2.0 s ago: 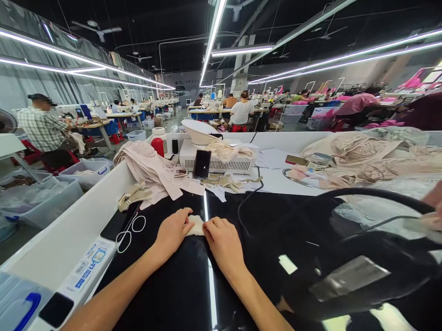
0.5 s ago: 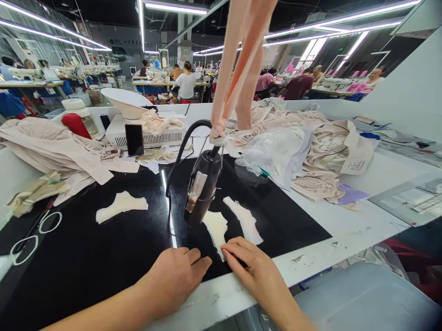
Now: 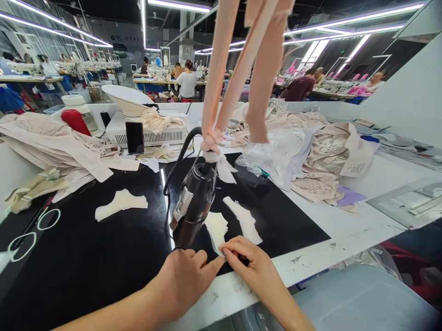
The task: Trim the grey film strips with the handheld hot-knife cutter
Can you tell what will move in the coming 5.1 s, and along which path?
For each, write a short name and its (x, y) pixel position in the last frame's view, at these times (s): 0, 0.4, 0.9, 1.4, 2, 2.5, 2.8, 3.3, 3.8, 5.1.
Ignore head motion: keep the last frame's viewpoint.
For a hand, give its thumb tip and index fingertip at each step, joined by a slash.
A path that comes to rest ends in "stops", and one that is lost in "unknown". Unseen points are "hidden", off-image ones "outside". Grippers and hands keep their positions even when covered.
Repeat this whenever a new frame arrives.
grey translucent film strip: (216, 228) (216, 228) (215, 228) (216, 229) (229, 203) (221, 278) (172, 278) (130, 274) (121, 266) (133, 254)
left hand: (205, 274)/(217, 258) (208, 270)/(217, 257) (209, 270)/(218, 256) (210, 270)/(218, 256) (210, 272)/(219, 259) (193, 249)/(203, 260) (172, 256)/(175, 256) (127, 256)/(127, 259) (121, 246)/(117, 251) (126, 236)/(128, 232)
right hand: (224, 246)/(218, 255) (226, 255)/(218, 252) (227, 256)/(215, 256) (223, 253)/(215, 255) (244, 194)/(241, 197) (263, 260)/(237, 270) (194, 252)/(184, 270) (151, 260)/(152, 254) (144, 257)/(139, 253) (232, 210)/(232, 206)

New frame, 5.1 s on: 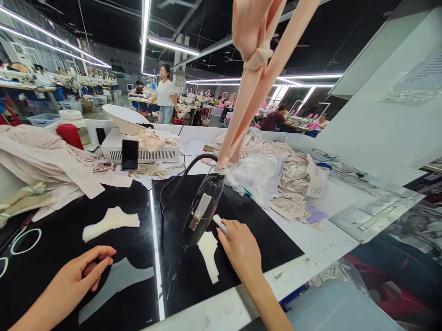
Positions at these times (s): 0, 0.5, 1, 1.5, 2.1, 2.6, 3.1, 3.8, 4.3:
grey translucent film strip: (220, 223) (220, 223) (219, 222) (239, 223) (258, 239) (141, 275) (39, 305) (43, 298) (49, 292)
right hand: (220, 228)/(220, 223) (217, 227)/(220, 221) (219, 224)/(222, 221) (238, 214)/(238, 213) (262, 217)/(259, 224) unknown

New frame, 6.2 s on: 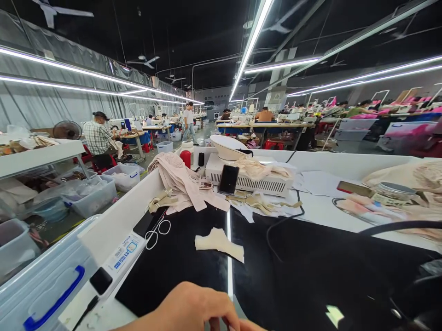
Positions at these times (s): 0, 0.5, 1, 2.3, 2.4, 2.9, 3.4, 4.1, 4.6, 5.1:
black handheld hot-knife cutter: (423, 303) (423, 303) (423, 303) (423, 303) (423, 303) (423, 303) (423, 303) (423, 303) (424, 305) (291, 267)
grey translucent film strip: (212, 323) (212, 323) (212, 323) (231, 321) (231, 320) (228, 320) (232, 321) (237, 321) outside outside
grey translucent film strip: hidden (245, 323) outside (231, 320) (231, 319) (228, 318) (232, 319) (237, 321) outside outside
left hand: outside outside outside (219, 320)/(217, 330) (218, 317)/(217, 329) (216, 313)/(215, 324) (234, 328)/(239, 325) outside/(235, 322) outside outside

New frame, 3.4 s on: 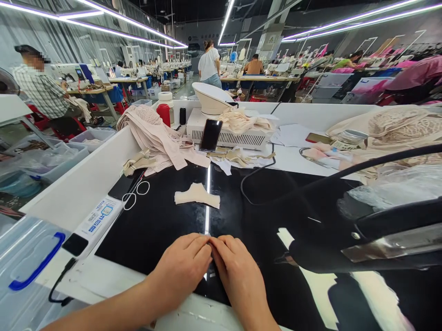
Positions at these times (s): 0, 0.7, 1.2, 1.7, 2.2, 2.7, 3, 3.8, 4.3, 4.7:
black handheld hot-knife cutter: (383, 241) (383, 241) (383, 223) (276, 211) (274, 206) (277, 205) (272, 206) (321, 220) (376, 259) (370, 260)
grey translucent film strip: (208, 249) (212, 249) (222, 261) stops
grey translucent film strip: (208, 248) (212, 248) (223, 260) stops
left hand: (208, 254)/(213, 250) (215, 262)/(210, 249) (224, 274)/(216, 261) (225, 273)/(217, 266) (223, 272)/(218, 265) (222, 270)/(218, 262) (224, 270)/(218, 262) (221, 271)/(219, 261) (218, 271)/(219, 261) (217, 272)/(220, 263)
right hand: (215, 244)/(209, 242) (228, 253)/(222, 237) (350, 221)/(374, 196) (259, 225)/(267, 199) (244, 216)/(259, 200) (244, 215)/(258, 198) (238, 212)/(253, 197) (278, 229)/(290, 208) (304, 251)/(319, 229) (298, 253)/(314, 231)

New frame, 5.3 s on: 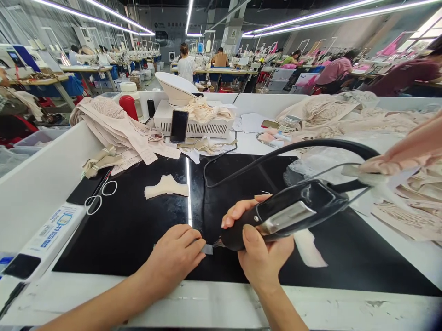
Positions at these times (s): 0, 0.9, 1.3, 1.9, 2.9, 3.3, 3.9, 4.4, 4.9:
black handheld hot-knife cutter: (283, 215) (285, 224) (297, 223) (222, 211) (207, 211) (208, 212) (200, 214) (201, 216) (226, 197)
grey translucent film strip: (208, 249) (209, 250) (199, 247) (178, 241) (170, 251) (167, 252) (167, 256) (165, 256) (182, 245)
grey translucent film strip: (208, 249) (209, 250) (199, 247) (178, 241) (170, 251) (167, 252) (167, 256) (165, 256) (182, 245)
left hand: (206, 249)/(206, 244) (205, 250)/(206, 246) (198, 253)/(200, 239) (161, 257)/(164, 246) (161, 256)/(162, 254) (156, 264)/(162, 258) (154, 266)/(162, 260) (154, 259)/(163, 254) (165, 245)/(175, 236)
right hand: (243, 222)/(258, 202) (243, 227)/(257, 208) (251, 226)/(263, 206) (185, 226)/(199, 198) (171, 226)/(184, 199) (171, 228)/(185, 199) (166, 225)/(178, 204) (161, 236)/(175, 210) (184, 210)/(200, 193)

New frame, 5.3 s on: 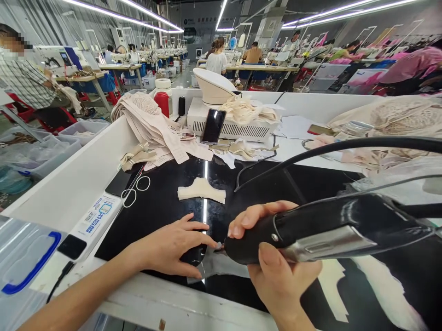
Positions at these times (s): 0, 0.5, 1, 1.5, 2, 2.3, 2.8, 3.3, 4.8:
black handheld hot-knife cutter: (321, 234) (303, 232) (303, 235) (305, 254) (307, 268) (338, 251) (344, 240) (317, 228) (332, 268)
grey translucent film strip: (218, 263) (216, 264) (215, 265) (213, 264) (209, 266) (215, 251) (206, 248) (206, 253) (208, 254)
grey translucent film strip: (218, 263) (216, 264) (215, 265) (213, 264) (209, 266) (215, 251) (206, 248) (206, 253) (208, 254)
left hand: (199, 278)/(217, 249) (205, 283)/(220, 247) (206, 293)/(222, 248) (206, 295)/(225, 248) (206, 294)/(222, 253) (199, 272)/(203, 264) (196, 236)/(206, 230) (208, 282)/(219, 239) (211, 286)/(219, 240)
right hand: (260, 236)/(273, 207) (254, 240)/(262, 208) (253, 236)/(264, 211) (252, 254)/(261, 223) (250, 273)/(252, 233) (282, 254)/(289, 220) (277, 239)/(289, 213) (255, 229)/(271, 207) (268, 266)/(274, 234)

